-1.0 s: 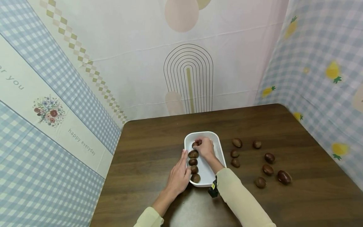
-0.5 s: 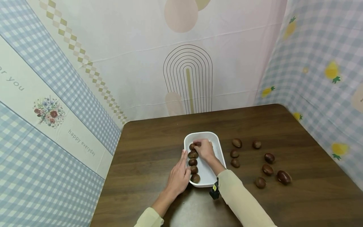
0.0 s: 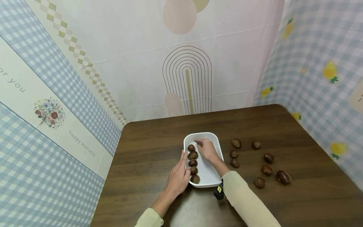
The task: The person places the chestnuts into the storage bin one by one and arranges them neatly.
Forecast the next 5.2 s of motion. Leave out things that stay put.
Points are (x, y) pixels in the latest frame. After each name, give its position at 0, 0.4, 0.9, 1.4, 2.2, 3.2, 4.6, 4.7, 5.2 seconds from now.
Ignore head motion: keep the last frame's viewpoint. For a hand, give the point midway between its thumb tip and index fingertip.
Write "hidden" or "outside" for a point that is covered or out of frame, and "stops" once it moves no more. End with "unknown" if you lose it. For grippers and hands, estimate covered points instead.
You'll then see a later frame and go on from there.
brown chestnut: (237, 143) (237, 143) (237, 143) (237, 142) (236, 140) (207, 153) (204, 178) stops
right hand: (197, 142) (207, 131) (231, 131) (237, 139) (233, 137) (206, 153) (204, 178) (204, 178) (204, 166)

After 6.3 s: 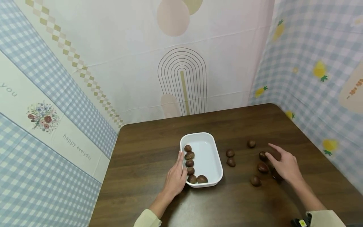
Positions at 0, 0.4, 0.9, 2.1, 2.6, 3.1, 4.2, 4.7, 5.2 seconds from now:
large dark brown chestnut: (276, 175) (277, 174) (279, 178) (239, 154) (218, 150) (203, 155) (198, 169) stops
right hand: (268, 148) (272, 165) (275, 176) (237, 153) (216, 148) (202, 155) (197, 168) (196, 163) (209, 138)

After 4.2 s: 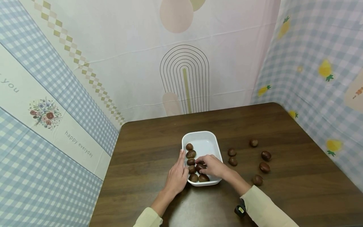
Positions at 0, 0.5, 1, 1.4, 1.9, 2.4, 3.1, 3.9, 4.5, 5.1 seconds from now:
dark brown chestnut: (266, 155) (266, 155) (266, 155) (266, 155) (266, 155) (267, 156) (270, 152) (245, 140) (212, 145) (201, 155)
right hand: (199, 167) (199, 162) (212, 137) (239, 126) (269, 136) (267, 154) (269, 151) (244, 138) (212, 146) (200, 155)

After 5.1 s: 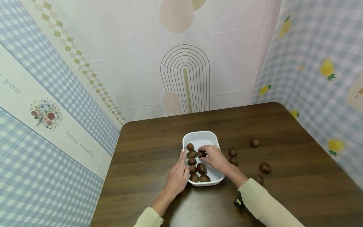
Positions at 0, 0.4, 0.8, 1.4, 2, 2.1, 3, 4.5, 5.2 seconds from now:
small brown chestnut: (255, 143) (255, 143) (255, 143) (255, 143) (255, 143) (255, 143) (255, 141) (236, 130) (210, 134)
right hand: (200, 154) (199, 157) (198, 157) (198, 157) (211, 137) (217, 131) (254, 137) (235, 128) (210, 133)

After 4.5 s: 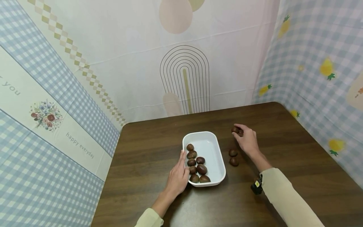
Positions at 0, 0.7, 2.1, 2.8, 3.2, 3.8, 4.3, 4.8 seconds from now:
small brown chestnut: (235, 131) (210, 134) (201, 153) stops
right hand: (235, 129) (210, 134) (201, 152) (199, 150) (199, 151) (200, 150) (209, 139) (244, 137)

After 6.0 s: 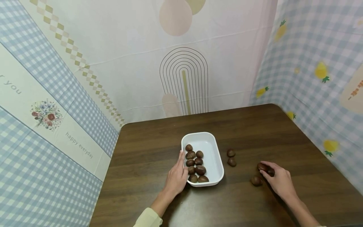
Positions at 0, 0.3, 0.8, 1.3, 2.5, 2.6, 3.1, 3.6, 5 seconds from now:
reddish brown chestnut: (263, 167) (261, 163) (247, 144) (221, 135) (197, 144) (197, 145) stops
right hand: (262, 167) (259, 162) (245, 143) (220, 135) (197, 144) (197, 144) (197, 144) (198, 140) (232, 150)

